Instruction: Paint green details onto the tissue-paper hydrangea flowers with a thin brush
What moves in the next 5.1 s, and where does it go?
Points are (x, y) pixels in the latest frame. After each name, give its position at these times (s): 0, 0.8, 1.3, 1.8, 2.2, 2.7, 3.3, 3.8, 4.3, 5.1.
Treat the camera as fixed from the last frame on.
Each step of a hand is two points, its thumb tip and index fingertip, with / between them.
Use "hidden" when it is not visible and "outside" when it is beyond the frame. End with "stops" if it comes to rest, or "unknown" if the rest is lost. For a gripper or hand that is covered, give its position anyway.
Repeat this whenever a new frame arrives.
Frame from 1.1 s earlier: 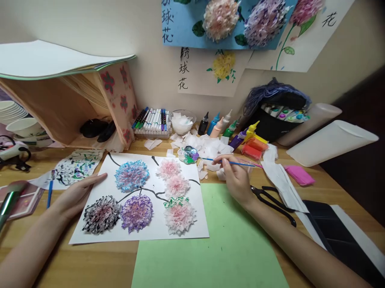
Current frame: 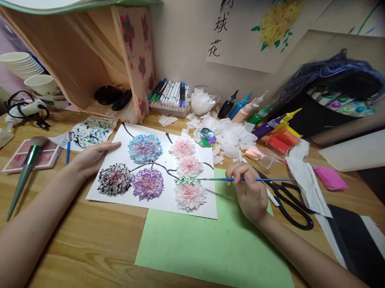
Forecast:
thin blue paintbrush: (245, 180) (246, 192) (250, 193) (248, 197) (252, 194) (252, 199) (247, 203) (250, 180) (252, 205) (250, 183)
right hand: (245, 172)/(237, 184) (240, 185)/(229, 195) (246, 185)/(234, 195) (241, 190)/(230, 199) (247, 186)/(232, 193) (237, 194)/(222, 196) (231, 198)/(217, 197) (234, 176)/(221, 186) (234, 200)/(219, 202) (237, 179)/(223, 190)

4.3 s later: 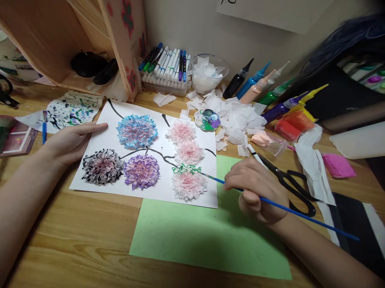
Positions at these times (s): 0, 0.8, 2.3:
thin blue paintbrush: (271, 202) (266, 175) (282, 106)
right hand: (249, 197)/(224, 195) (250, 170)/(228, 181) (272, 97)/(244, 118)

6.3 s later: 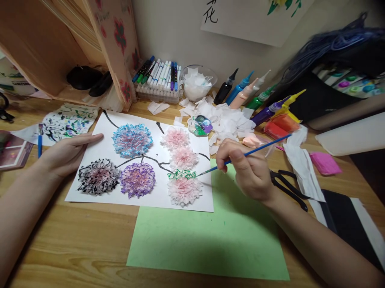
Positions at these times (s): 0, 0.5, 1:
thin blue paintbrush: (244, 155) (301, 201) hidden

